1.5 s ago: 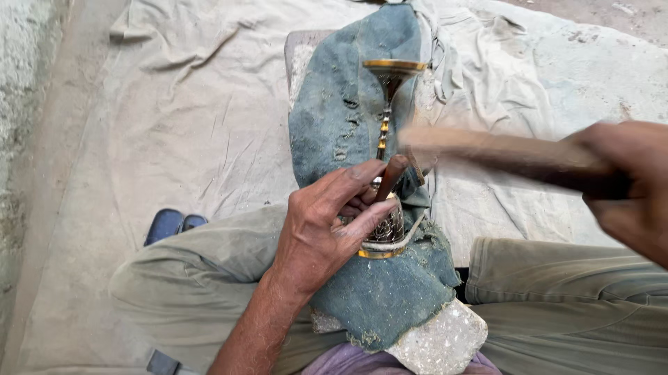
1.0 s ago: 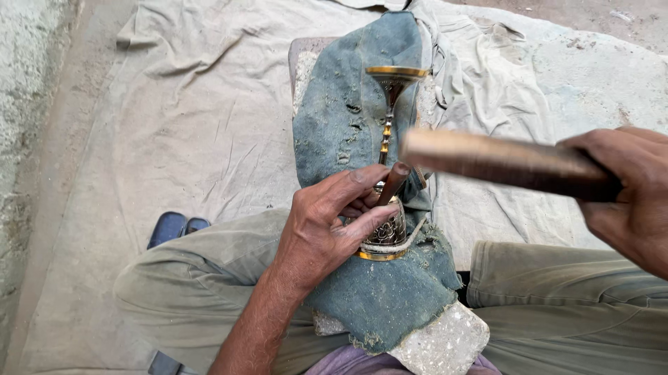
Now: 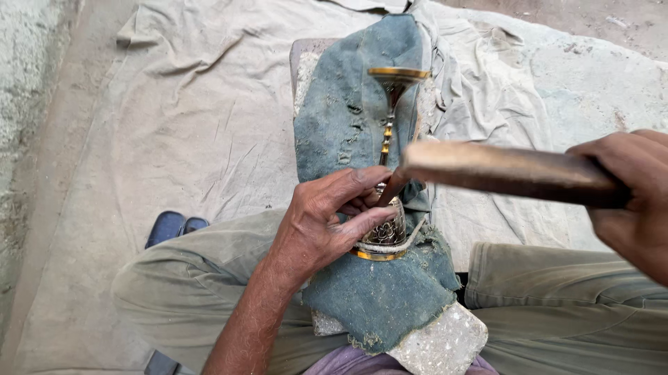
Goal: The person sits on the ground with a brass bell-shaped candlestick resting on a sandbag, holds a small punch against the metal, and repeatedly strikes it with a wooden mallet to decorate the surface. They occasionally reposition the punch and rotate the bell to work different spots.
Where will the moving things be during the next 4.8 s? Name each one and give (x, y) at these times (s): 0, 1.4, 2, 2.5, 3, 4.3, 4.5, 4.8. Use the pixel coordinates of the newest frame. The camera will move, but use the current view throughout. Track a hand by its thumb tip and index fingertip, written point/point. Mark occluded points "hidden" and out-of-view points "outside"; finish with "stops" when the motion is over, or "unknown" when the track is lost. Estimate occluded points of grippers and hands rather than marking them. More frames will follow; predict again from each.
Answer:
dark wooden mallet stick: (514, 173) (511, 218) (515, 208) (552, 172) (546, 185) (554, 164) (519, 209) (552, 171)
small brown punch: (391, 187) (397, 214) (397, 207) (395, 204) (399, 206) (391, 197) (392, 205) (397, 201)
left hand: (394, 217)/(392, 169) (394, 236)/(392, 197) (395, 231)/(390, 191) (394, 228)/(390, 188) (395, 226)/(393, 190) (393, 227)/(387, 182) stops
right hand: (593, 195)/(578, 171) (532, 251)/(531, 186) (548, 244)/(534, 185) (548, 236)/(551, 178) (544, 238)/(544, 181) (547, 245)/(552, 199) (566, 239)/(544, 182) (554, 234)/(568, 166)

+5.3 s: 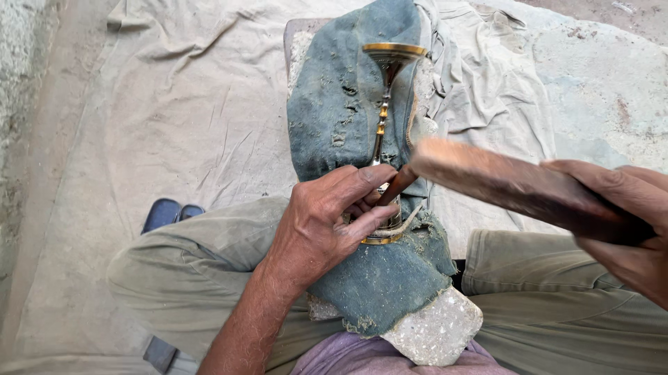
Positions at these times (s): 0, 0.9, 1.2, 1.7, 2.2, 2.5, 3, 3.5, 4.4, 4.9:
dark wooden mallet stick: (530, 193) (526, 176) (560, 131) (534, 183) (536, 176) (552, 143) (545, 150) (522, 184) (526, 159) (561, 117)
small brown punch: (396, 186) (393, 185) (396, 183) (392, 183) (385, 189) (388, 175) (387, 180) (388, 188) (387, 178) (387, 175)
right hand: (582, 229)/(561, 175) (567, 212)/(562, 163) (550, 209)/(561, 146) (562, 213)/(551, 170) (552, 215)/(548, 161) (557, 212)/(554, 162) (560, 212)/(552, 162) (565, 206)/(551, 150) (570, 201)/(559, 143) (562, 197)/(573, 164)

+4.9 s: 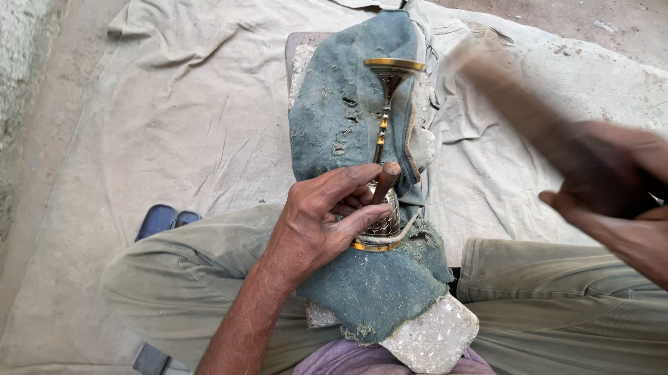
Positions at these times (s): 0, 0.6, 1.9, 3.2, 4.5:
dark wooden mallet stick: (549, 130) (608, 90) (639, 101) (581, 319) (541, 214)
small brown punch: (384, 183) (383, 185) (386, 182) (243, 186) (358, 215)
left hand: (388, 217)/(387, 168) (388, 216)/(385, 167) (388, 212)/(388, 163) (260, 188)/(242, 169) (368, 235)/(361, 201)
right hand: (551, 206)/(561, 175) (547, 203)/(550, 152) (551, 206)/(558, 155) (512, 302)/(536, 302) (456, 271)/(467, 247)

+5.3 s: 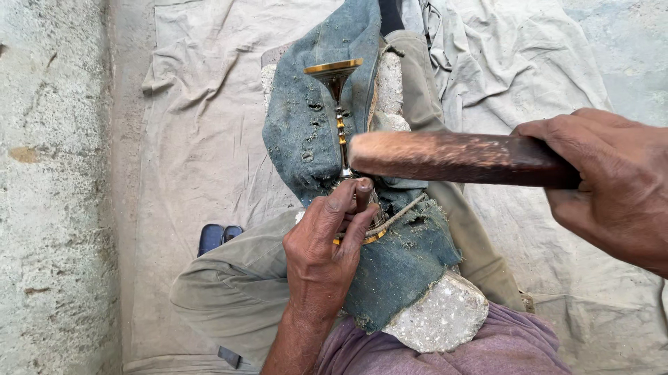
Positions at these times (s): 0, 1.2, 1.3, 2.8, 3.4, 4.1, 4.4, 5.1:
dark wooden mallet stick: (467, 158) (437, 174) (438, 123) (505, 134) (482, 178) (489, 184) (514, 217) (510, 135)
small brown punch: (362, 195) (362, 207) (365, 202) (366, 198) (368, 201) (373, 202) (367, 232) (328, 177)
left hand: (372, 211)/(355, 178) (374, 221)/(358, 197) (374, 222)/(358, 188) (374, 215)/(361, 181) (375, 217)/(364, 181) (377, 221)/(372, 184) (371, 235)/(367, 209) (349, 196)/(327, 158)
right hand: (544, 175)/(520, 136) (515, 181)/(489, 147) (505, 183)/(492, 138) (543, 188)/(533, 159) (553, 190)/(539, 157) (544, 203)/(544, 166) (533, 244)/(548, 207) (508, 229)/(513, 180)

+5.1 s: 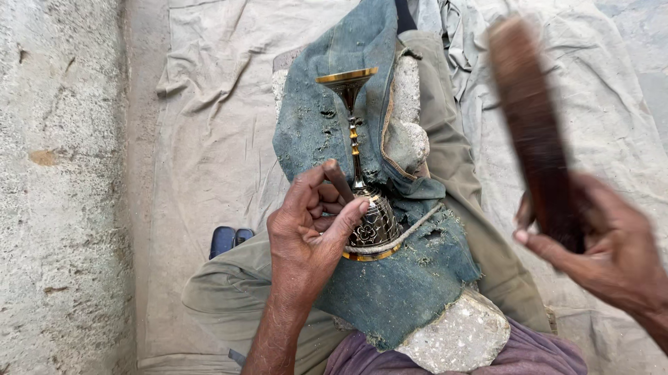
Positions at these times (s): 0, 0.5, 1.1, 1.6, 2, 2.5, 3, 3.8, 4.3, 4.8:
dark wooden mallet stick: (535, 138) (452, 125) (584, 56) (508, 88) (523, 78) (591, 92) (513, 85) (521, 87) (524, 92) (581, 144)
small brown punch: (339, 182) (357, 182) (361, 181) (363, 182) (361, 179) (367, 167) (373, 169) (377, 170) (384, 170) (359, 189)
left hand: (361, 203)/(339, 162) (373, 208)/(350, 166) (376, 207)/(354, 164) (376, 206)/(358, 164) (377, 204)/(355, 163) (381, 196)/(363, 165) (382, 198)/(363, 160) (384, 199)/(369, 158) (387, 198)/(376, 158) (378, 209)/(361, 175)
right hand: (530, 239)/(537, 186) (544, 154)/(515, 104) (550, 120)/(542, 87) (575, 151)/(564, 104) (582, 153)/(571, 129) (540, 174)/(544, 140) (531, 158)/(524, 124) (537, 149)/(539, 119) (558, 181)/(562, 155) (539, 192)/(566, 124)

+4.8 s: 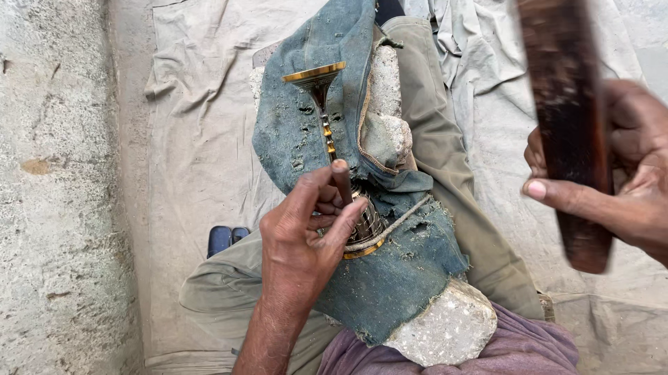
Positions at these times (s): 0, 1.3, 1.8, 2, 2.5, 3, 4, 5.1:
dark wooden mallet stick: (569, 125) (473, 158) (493, 107) (476, 134) (587, 95) (472, 125) (472, 139) (483, 114)
small brown punch: (342, 182) (363, 183) (362, 180) (361, 180) (349, 177) (350, 172) (355, 169) (359, 171)
right hand: (527, 177)/(553, 105) (521, 187)/(492, 128) (519, 179)/(498, 110) (519, 182)/(500, 115) (532, 188)/(544, 119) (527, 179)/(499, 108) (540, 172)/(500, 118) (524, 176)/(506, 105)

